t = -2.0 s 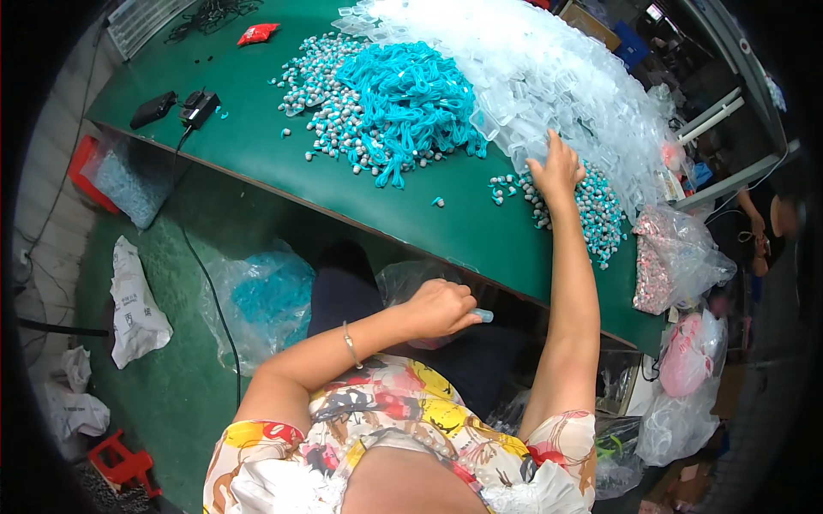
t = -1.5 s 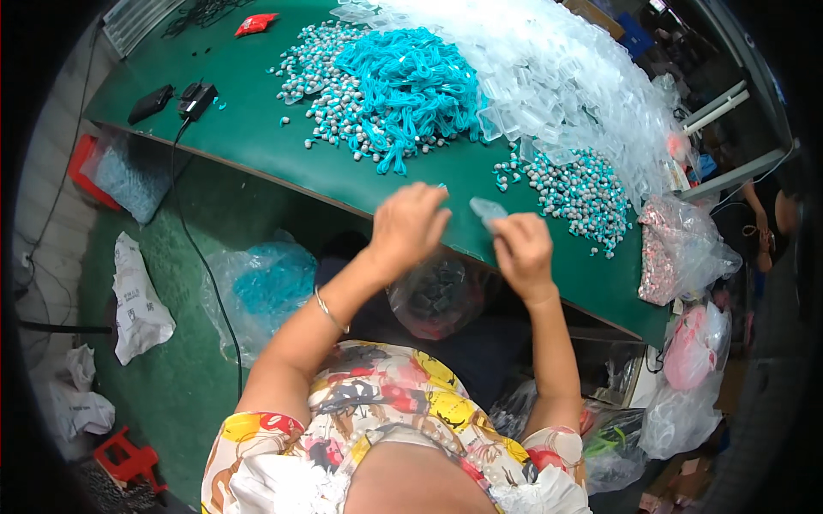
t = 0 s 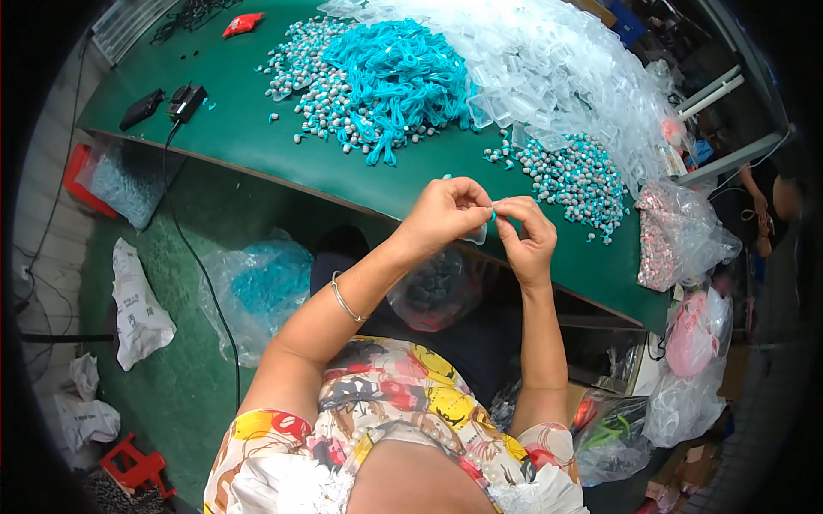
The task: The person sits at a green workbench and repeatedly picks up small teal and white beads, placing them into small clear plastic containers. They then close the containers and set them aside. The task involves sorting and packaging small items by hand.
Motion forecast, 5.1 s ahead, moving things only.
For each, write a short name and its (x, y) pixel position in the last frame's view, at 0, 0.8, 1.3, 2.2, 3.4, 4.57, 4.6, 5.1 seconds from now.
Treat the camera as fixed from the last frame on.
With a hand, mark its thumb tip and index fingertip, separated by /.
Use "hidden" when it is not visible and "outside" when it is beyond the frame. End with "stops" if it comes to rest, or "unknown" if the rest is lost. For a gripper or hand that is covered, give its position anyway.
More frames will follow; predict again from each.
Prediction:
teal and grey bead: (494, 213) (493, 214) (474, 233) (468, 233) hidden hidden hidden hidden
left hand: (491, 210)/(488, 209) (489, 218)/(482, 213) (437, 197)/(441, 181) (457, 223)/(458, 215) (460, 236)/(461, 211) (462, 223)/(457, 216) (461, 221)/(456, 216) (464, 245)/(456, 236)
right hand: (495, 217)/(496, 208) (495, 219)/(494, 210) (481, 233)/(482, 230) (492, 168)/(490, 163) (479, 229)/(483, 222) (473, 228)/(473, 218) (472, 225)/(471, 217) (492, 129)/(493, 119)

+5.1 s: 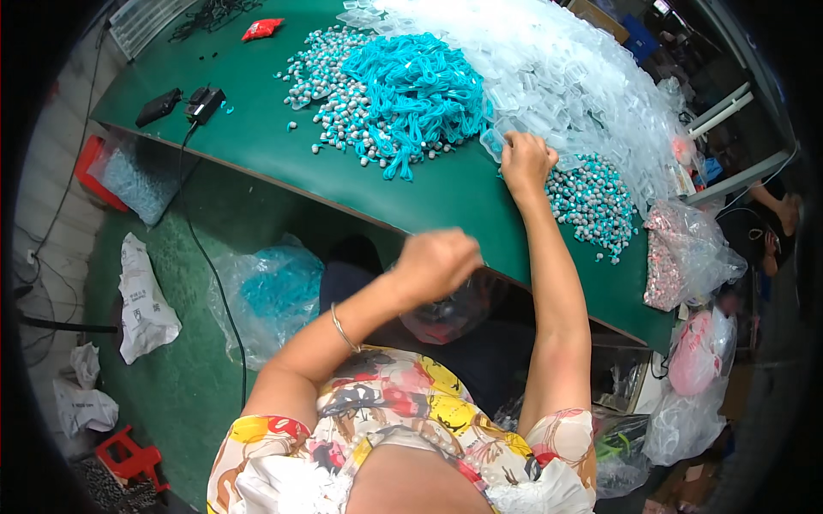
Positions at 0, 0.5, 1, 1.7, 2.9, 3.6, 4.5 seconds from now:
small clear plastic case: (495, 144) (472, 217) (474, 214) (477, 218) (486, 209) (476, 219) (476, 225)
teal and grey bead: hidden (501, 172) (495, 172) (486, 215) hidden hidden hidden
coiled teal cord: hidden hidden hidden (404, 170) (395, 166) (476, 216) (473, 229)
left hand: (475, 262)/(468, 253) (428, 156)/(429, 157) (434, 160)/(435, 161) (464, 223)/(465, 215) (465, 237)/(465, 212) (463, 242)/(465, 210) (467, 244)/(467, 203)
right hand: (505, 146)/(507, 136) (487, 219)/(488, 212) (502, 173)/(503, 168) (489, 221)/(492, 216) (407, 176)/(421, 176) (491, 227)/(493, 217) (492, 219)/(495, 205)

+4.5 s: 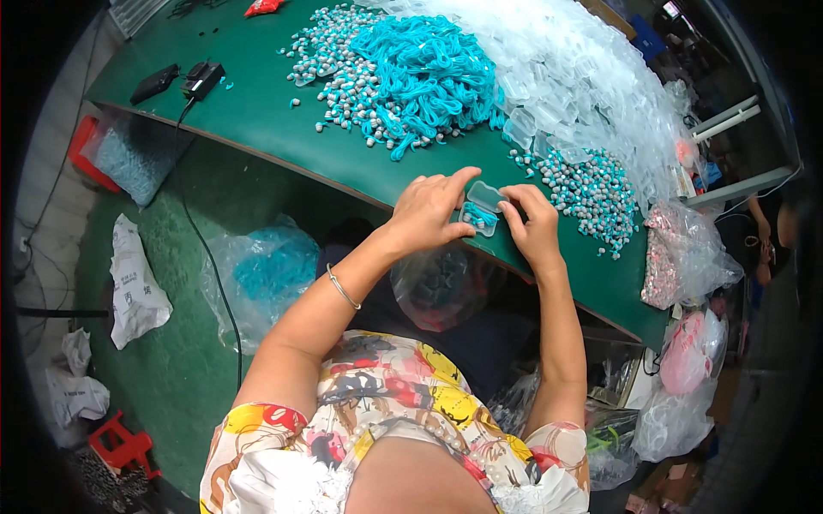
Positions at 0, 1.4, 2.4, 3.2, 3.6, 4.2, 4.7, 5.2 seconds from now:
small clear plastic case: (519, 127) (492, 190) (485, 199) (483, 201) (486, 209) (484, 207) (487, 208) (486, 215)
coiled teal cord: hidden hidden (454, 147) (454, 147) (452, 150) (481, 211) (486, 215) hidden
left hand: (473, 231)/(475, 190) (439, 152)/(447, 148) (456, 182)/(455, 175) (476, 217)/(473, 200) (480, 225)/(477, 197) (476, 232)/(476, 199) (478, 232)/(480, 189) (481, 218)/(471, 210)
right hand: (500, 207)/(503, 194) (502, 215)/(505, 210) (520, 167)/(520, 160) (490, 182)/(491, 179) (464, 158)/(465, 150) (497, 213)/(497, 208) (503, 203)/(507, 189) (487, 223)/(491, 212)

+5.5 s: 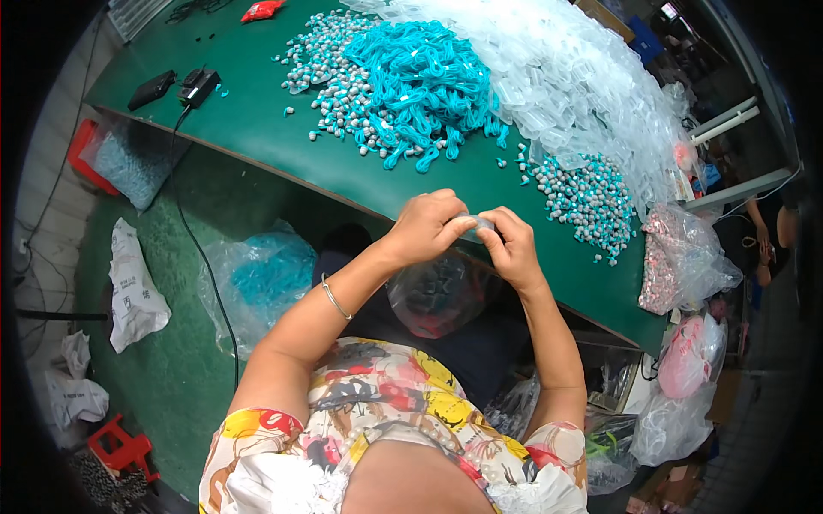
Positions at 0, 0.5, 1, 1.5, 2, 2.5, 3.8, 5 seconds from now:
small clear plastic case: (477, 226) (472, 244) (477, 303) hidden hidden hidden hidden hidden
small clear plastic case: hidden hidden hidden (552, 165) (540, 178) (474, 206) (468, 216) (464, 221)
left hand: (469, 223)/(462, 217) (468, 246)/(465, 236) (473, 306)/(467, 295) (474, 273)/(471, 263) (413, 152)/(418, 148) (409, 156)/(407, 150) (443, 205)/(449, 186) (453, 238)/(460, 203)
right hand: (477, 231)/(480, 221) (477, 247)/(481, 238) (567, 176)/(569, 160) (554, 178)/(557, 160) (562, 182)/(562, 163) (487, 190)/(483, 179) (516, 199)/(518, 191) (450, 156)/(465, 142)

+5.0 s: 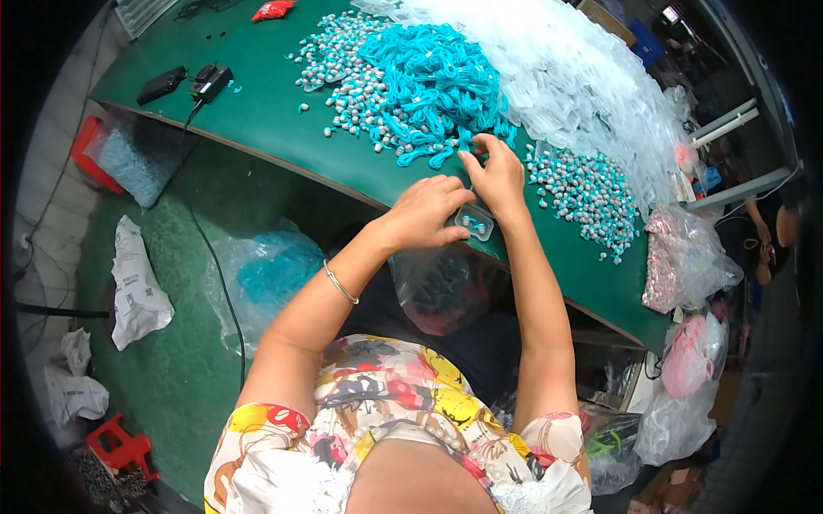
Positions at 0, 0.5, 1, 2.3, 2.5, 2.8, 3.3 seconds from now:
small clear plastic case: (475, 218) (478, 214) (476, 216) (478, 221) (479, 220) (481, 224) (492, 296)
coiled teal cord: hidden (493, 184) (471, 218) hidden hidden hidden hidden
left hand: (464, 235)/(471, 201) (465, 237)/(470, 204) (465, 236)/(467, 203) (473, 221)/(463, 212) (474, 219)/(461, 214) (470, 222)/(464, 218) (486, 303)/(480, 288)
right hand: (461, 156)/(475, 142) (498, 195)/(500, 184) (489, 223)/(489, 215) (479, 228)/(485, 217) (478, 227)/(482, 216) (479, 227)/(480, 217) (560, 154)/(560, 143)

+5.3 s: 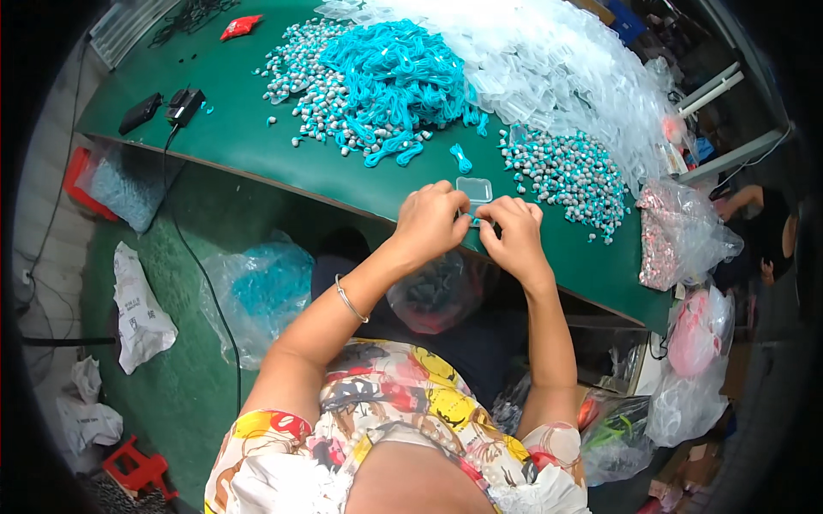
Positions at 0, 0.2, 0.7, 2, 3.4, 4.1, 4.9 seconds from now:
small clear plastic case: hidden hidden hidden hidden (495, 128) (472, 173) (472, 173)
coiled teal cord: (460, 158) (460, 158) (460, 158) (475, 213) hidden hidden hidden
left hand: (464, 218)/(460, 210) (464, 219)/(460, 210) (465, 229)/(461, 213) (462, 227)/(464, 196) (433, 208)/(435, 199) (433, 142)/(434, 143) (439, 202)/(439, 201)
right hand: (483, 224)/(481, 216) (481, 224)/(481, 218) (483, 186)/(483, 181) (487, 199)/(493, 183) (501, 150)/(504, 146) (525, 185)/(527, 181) (508, 206)/(512, 200)

